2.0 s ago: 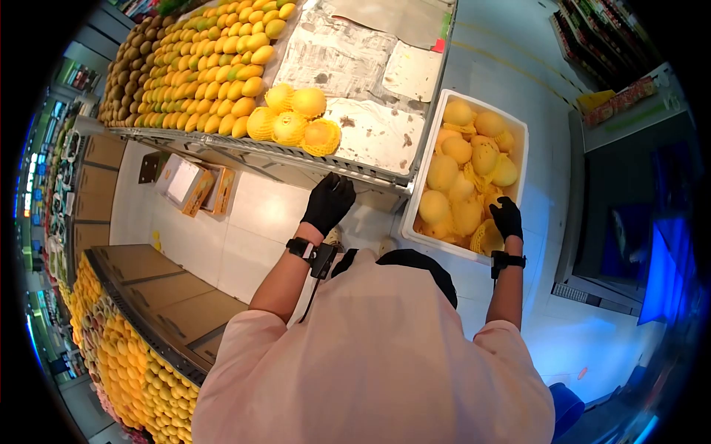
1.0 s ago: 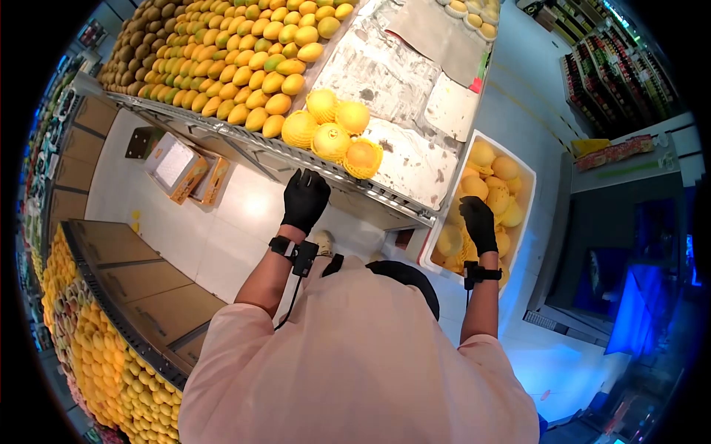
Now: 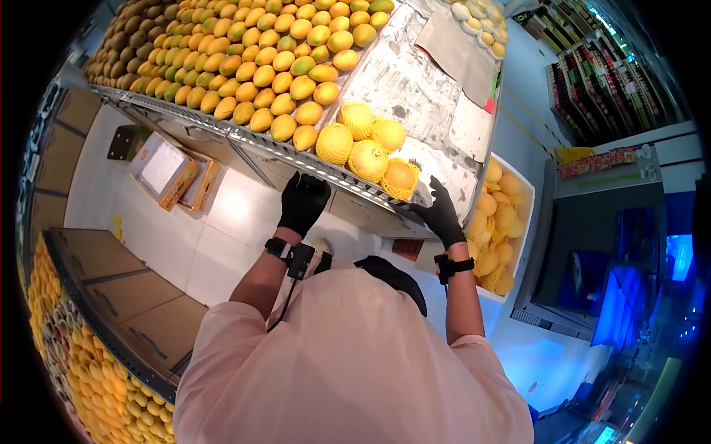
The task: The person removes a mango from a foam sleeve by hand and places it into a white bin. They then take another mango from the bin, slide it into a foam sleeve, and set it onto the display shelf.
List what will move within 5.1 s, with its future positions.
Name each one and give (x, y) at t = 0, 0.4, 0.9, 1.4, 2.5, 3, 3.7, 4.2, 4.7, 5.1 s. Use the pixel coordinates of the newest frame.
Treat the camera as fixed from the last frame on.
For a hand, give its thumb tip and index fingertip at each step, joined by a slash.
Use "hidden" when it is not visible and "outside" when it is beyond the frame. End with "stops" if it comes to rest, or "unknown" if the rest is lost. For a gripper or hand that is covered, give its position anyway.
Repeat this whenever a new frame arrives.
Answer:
round orange-yellow mango: (400, 176) (400, 176) (397, 172) (430, 170) (416, 154) (414, 156) (420, 175) (451, 205) (507, 248) (537, 276)
yellow foam net sleeve: (398, 190) (398, 190) (391, 179) (419, 170) (402, 137) (401, 137) (386, 182) (415, 199) (478, 235) (513, 247)
left hand: (307, 186)/(309, 183) (305, 187)/(307, 185) (305, 187)/(306, 186) (333, 170)/(343, 170) (403, 167)/(390, 134) (386, 167)/(389, 138) (375, 167)/(376, 167) (399, 191)/(397, 189) (467, 225)/(461, 222) (503, 237)/(500, 232)
right hand: (411, 207)/(432, 178) (387, 196)/(408, 158) (388, 187)/(400, 159) (426, 173)/(429, 158) (396, 169)/(434, 141) (394, 169)/(428, 140) (399, 190)/(419, 165) (431, 211)/(449, 193) (489, 253)/(505, 241) (524, 277)/(535, 269)

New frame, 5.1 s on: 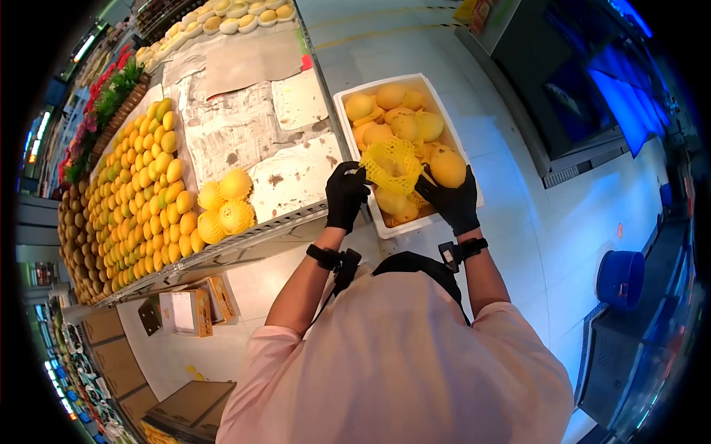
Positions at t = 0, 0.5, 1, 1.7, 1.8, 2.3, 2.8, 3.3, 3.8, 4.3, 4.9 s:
round orange-yellow mango: (447, 168) (487, 173) (426, 150) (417, 156) stops
yellow foam net sleeve: (391, 165) (420, 148) hidden hidden hidden hidden hidden hidden hidden hidden hidden
left hand: (364, 171)/(362, 167) (408, 169)/(403, 163) (374, 187)/(376, 183) (358, 199)/(362, 196) (359, 197)/(363, 195) (341, 199)/(349, 201) (297, 216)/(304, 225) (258, 224)/(263, 230) (224, 232)/(224, 238) (205, 240)/(207, 241) (193, 251)/(196, 248)
right hand: (425, 185)/(438, 161) (472, 184)/(484, 162) (431, 151)/(429, 145) (420, 160)/(416, 149) (427, 161)/(423, 148) (442, 142)/(436, 144) (400, 147)/(396, 156) (361, 158)/(360, 167) (305, 169)/(304, 172) (262, 193)/(247, 172) (236, 195)/(212, 188)

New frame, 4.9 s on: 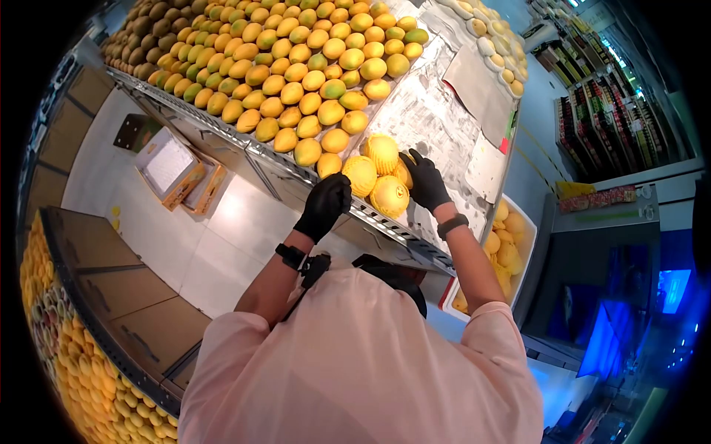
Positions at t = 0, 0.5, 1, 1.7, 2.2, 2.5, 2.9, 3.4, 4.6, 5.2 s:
round yellow mango: (402, 172) (401, 169) (424, 176) (423, 191) (418, 187) (419, 193) (417, 201) (428, 213) (472, 242) (476, 268)
yellow foam net sleeve: (399, 172) (396, 167) (416, 168) (417, 168) (402, 166) (399, 171) (400, 174) (404, 171) (411, 211) (453, 248)
left hand: (340, 182)/(347, 185) (339, 184)/(345, 187) (359, 185)/(363, 190) (412, 173)/(427, 177) (404, 175)/(419, 170) (384, 165)/(409, 167) (385, 167)/(411, 169) (388, 166)/(413, 165) (402, 216)/(408, 210) (460, 249)/(457, 246)
right hand: (410, 184)/(403, 155) (410, 180)/(407, 159) (423, 191)/(436, 167) (420, 206)/(439, 176) (405, 212)/(442, 183) (401, 209)/(436, 179) (404, 217)/(437, 186) (411, 228)/(444, 195) (451, 250)/(462, 234) (481, 278)/(479, 260)

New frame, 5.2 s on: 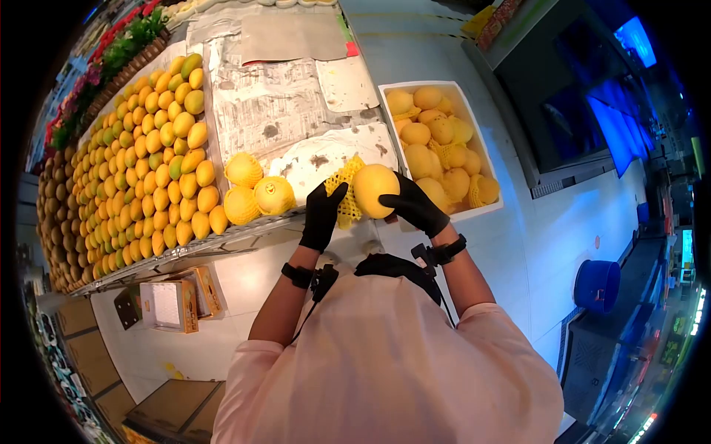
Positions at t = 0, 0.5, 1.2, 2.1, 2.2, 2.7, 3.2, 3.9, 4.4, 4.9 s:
round yellow mango: (375, 190) (432, 175) (428, 112) (405, 113) stops
yellow foam net sleeve: (347, 189) (405, 168) (410, 114) hidden hidden hidden hidden hidden hidden hidden
large pale yellow mango: hidden hidden hidden hidden hidden hidden hidden (269, 197) (264, 198) (281, 188)
yellow foam net sleeve: hidden hidden hidden hidden hidden hidden hidden (274, 209) (266, 207) (276, 193)
left hand: (347, 188)/(347, 184) (370, 184)/(373, 173) (352, 229)/(354, 219) (339, 243)/(346, 240) (335, 238)/(345, 242) (314, 226)/(319, 237) (263, 228)/(267, 234) (226, 225)/(237, 230) (220, 225)/(233, 223) (228, 226)/(237, 219)
right hand: (380, 199)/(374, 178) (433, 184)/(431, 165) (425, 118)/(423, 108) (417, 103)/(420, 114) (423, 104)/(422, 112) (412, 129)/(411, 137) (367, 156)/(366, 164) (287, 208)/(293, 172) (263, 217)/(257, 181) (277, 205)/(279, 170)

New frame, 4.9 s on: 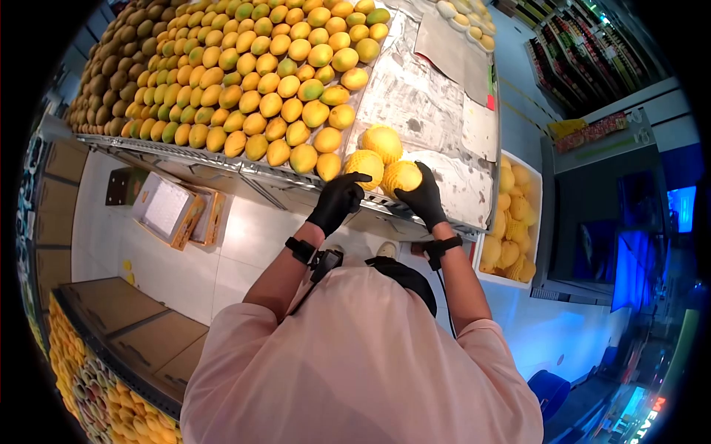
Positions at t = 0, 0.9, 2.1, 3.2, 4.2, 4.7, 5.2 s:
large pale yellow mango: (403, 179) (424, 176) (400, 176) (398, 189) (390, 179) (396, 184) (391, 186)
yellow foam net sleeve: (396, 180) (419, 166) (399, 176) (397, 178) (377, 158) (377, 155) (359, 154)
left hand: (358, 181)/(369, 181) (402, 165)/(424, 174) (373, 165)/(379, 154) (369, 160)/(360, 159) (361, 164)/(380, 155) (366, 175)/(367, 155) (341, 162)/(357, 155)
right hand: (396, 191)/(415, 164) (409, 193)/(446, 163) (388, 194)/(418, 162) (399, 207)/(407, 176) (390, 195)/(406, 166) (399, 196)/(408, 167) (385, 205)/(411, 164)

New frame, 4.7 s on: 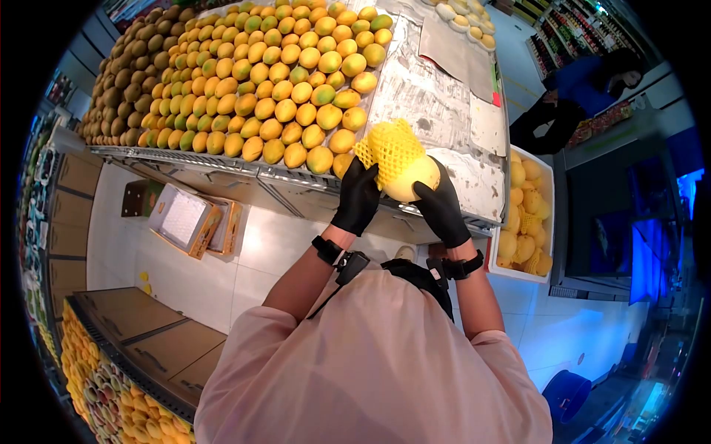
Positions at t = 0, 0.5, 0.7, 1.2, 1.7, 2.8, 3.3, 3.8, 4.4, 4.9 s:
large pale yellow mango: (410, 176) (405, 179) (417, 173) (416, 172) (403, 170) (418, 169) (477, 183) (499, 210) (531, 221) (561, 222)
yellow foam net sleeve: (390, 150) (373, 151) (369, 153) (380, 164) (373, 146) (382, 171) (411, 172) (476, 188) (517, 202) (558, 207)
left hand: (380, 168)/(380, 150) (356, 158)/(371, 151) (349, 157)/(367, 149) (395, 181)/(393, 167) (385, 171)/(388, 157) (383, 170)/(395, 164) (403, 174)/(413, 167) (465, 203)/(474, 195) (504, 213)/(504, 205) (505, 216)/(503, 208)
right hand: (413, 186)/(420, 159) (400, 196)/(423, 156) (416, 192)/(427, 157) (406, 196)/(435, 154) (403, 185)/(407, 165) (410, 186)/(431, 152) (457, 193)/(473, 171) (503, 214)/(498, 198) (541, 225)/(531, 213) (569, 223)/(563, 213)

